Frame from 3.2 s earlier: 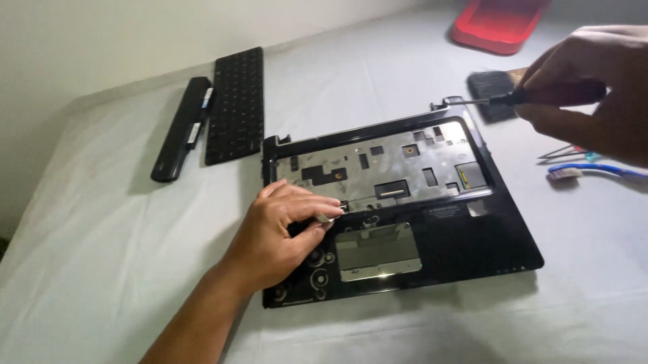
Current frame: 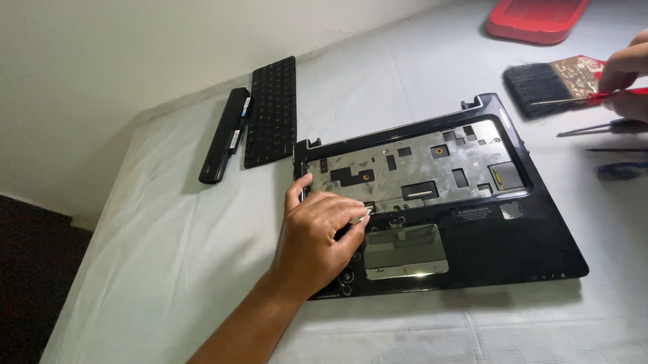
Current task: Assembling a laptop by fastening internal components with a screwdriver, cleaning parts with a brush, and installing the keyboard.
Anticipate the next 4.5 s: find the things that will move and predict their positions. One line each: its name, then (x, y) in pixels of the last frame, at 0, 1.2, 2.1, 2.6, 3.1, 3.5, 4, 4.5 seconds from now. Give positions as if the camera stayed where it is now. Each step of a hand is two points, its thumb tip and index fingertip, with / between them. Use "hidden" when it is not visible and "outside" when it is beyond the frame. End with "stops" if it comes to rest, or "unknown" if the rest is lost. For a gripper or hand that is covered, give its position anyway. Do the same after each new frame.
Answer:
small red screwdriver: hidden (469, 184) (416, 219) stops

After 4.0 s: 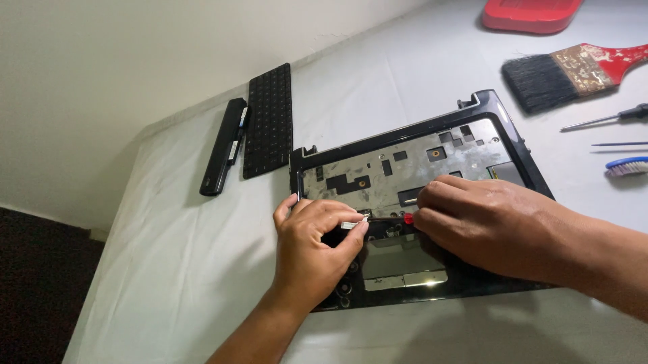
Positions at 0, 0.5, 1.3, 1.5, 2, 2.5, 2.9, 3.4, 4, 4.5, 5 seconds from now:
small red screwdriver: (409, 218) (409, 219) (409, 220) (411, 221) (417, 203) (411, 211) (410, 212) (407, 213) stops
left hand: (367, 225)/(362, 227) (367, 228)/(365, 221) (366, 227)/(367, 222) (366, 226)/(367, 223) (367, 225)/(366, 224) (367, 224)/(367, 224) (367, 225)/(367, 223) (366, 224)/(368, 223) (366, 223)/(366, 223) (365, 225)/(363, 212) (367, 235)/(360, 219)
right hand: (416, 229)/(434, 226) (421, 227)/(436, 227) (423, 226)/(435, 227) (421, 225)/(440, 229) (418, 207)/(405, 196) (414, 216)/(402, 206) (413, 217)/(404, 207) (412, 217)/(402, 207) (409, 216)/(404, 211) (408, 217)/(409, 215) (411, 216)/(403, 211)

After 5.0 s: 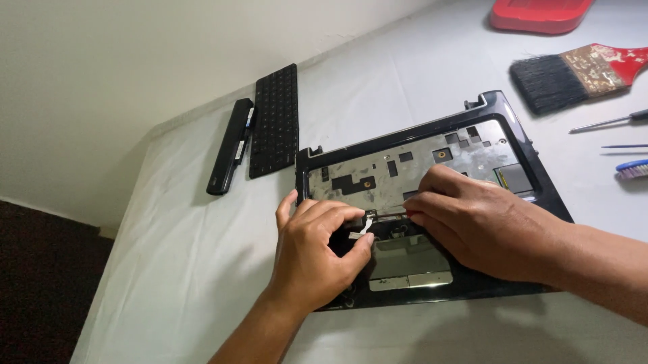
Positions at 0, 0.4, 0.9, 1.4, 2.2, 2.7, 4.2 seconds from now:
right hand: (414, 218)/(406, 212) (413, 215)/(406, 211) (410, 210)/(408, 212) (408, 211)/(412, 214) (414, 198)/(410, 201) (414, 201)/(409, 200) (413, 209)/(407, 204)

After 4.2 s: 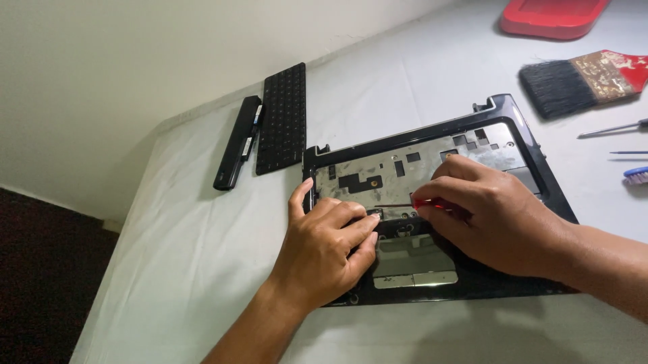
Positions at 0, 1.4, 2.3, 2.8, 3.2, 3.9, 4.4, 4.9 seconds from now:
small red screwdriver: (420, 204) (455, 160) (620, 108) (631, 104) stops
black laptop keyboard: (282, 118) (282, 118) (285, 115) (277, 108) (262, 96) (244, 114) (240, 116) (247, 116)
paintbrush with red handle: (601, 78) (601, 78) (601, 78) (599, 77) (603, 56) (477, 74) (480, 99) (261, 260)
left hand: (374, 236)/(377, 224) (276, 194)/(256, 214) (302, 160)/(292, 149) (272, 144)/(278, 163) (244, 135)/(244, 136) (246, 128)/(241, 130) (235, 131)/(236, 128) (245, 134)/(244, 127)
right hand: (422, 209)/(415, 203) (463, 155)/(461, 147) (642, 96)/(626, 110) outside outside (488, 85)/(485, 66) (482, 90)/(477, 70) (276, 265)/(285, 258)

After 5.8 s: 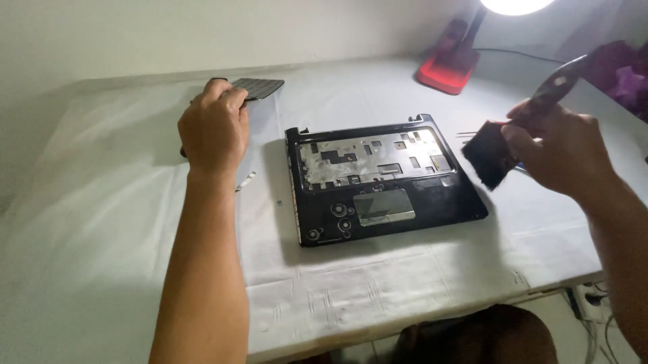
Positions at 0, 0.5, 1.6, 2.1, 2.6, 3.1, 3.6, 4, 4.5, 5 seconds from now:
black laptop keyboard: (248, 90) (245, 87) (373, 136) (392, 145) (355, 113) (384, 198) (378, 206) (370, 188) (381, 206) (376, 198)
paintbrush with red handle: (516, 131) (324, 176) (485, 115) (527, 127) (470, 108) (507, 103) (445, 197) (496, 213) (509, 104) (492, 107)
left hand: (234, 111)/(240, 104) (224, 105)/(231, 105) (311, 133)/(296, 116) (307, 129)/(321, 123) (284, 114)/(281, 97) (357, 253)/(376, 242) (344, 261)/(358, 245) (327, 273)/(316, 223) (368, 296)/(321, 201) (354, 265)/(324, 182)
right hand: (504, 127)/(505, 118) (342, 169)/(336, 165) (439, 135)/(435, 122) (416, 175)/(412, 164) (451, 109)/(448, 103) (460, 118)/(459, 116) (382, 203)/(369, 191) (403, 184)/(392, 168) (499, 95)/(537, 96) (485, 101)/(517, 91)

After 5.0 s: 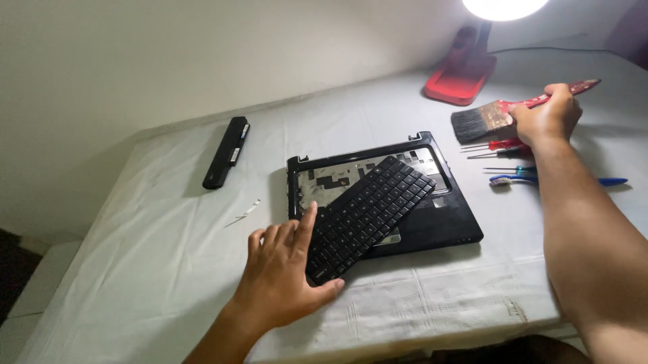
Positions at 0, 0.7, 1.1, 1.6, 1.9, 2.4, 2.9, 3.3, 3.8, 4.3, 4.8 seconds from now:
black laptop keyboard: (364, 217) (359, 176) (367, 168) (367, 165) (366, 162) (324, 113) (356, 141) (362, 153) (362, 168) stops
paintbrush with red handle: (496, 116) (492, 122) (468, 116) stops
left hand: (344, 283)/(314, 204) (299, 220)/(312, 154) (307, 210)/(318, 151) (307, 210)/(315, 148) (307, 207)/(311, 144) (293, 162)/(275, 144) (289, 165)/(299, 142) (282, 148)/(276, 132) (284, 168)/(285, 154) stops
right hand: (510, 105)/(548, 90) (523, 118)/(532, 119) (445, 127)/(428, 128) (439, 125)/(431, 124) (438, 124)/(430, 122) (403, 126)/(399, 133) (434, 109)/(441, 71) (431, 138)/(429, 117) (424, 148)/(423, 128) stops

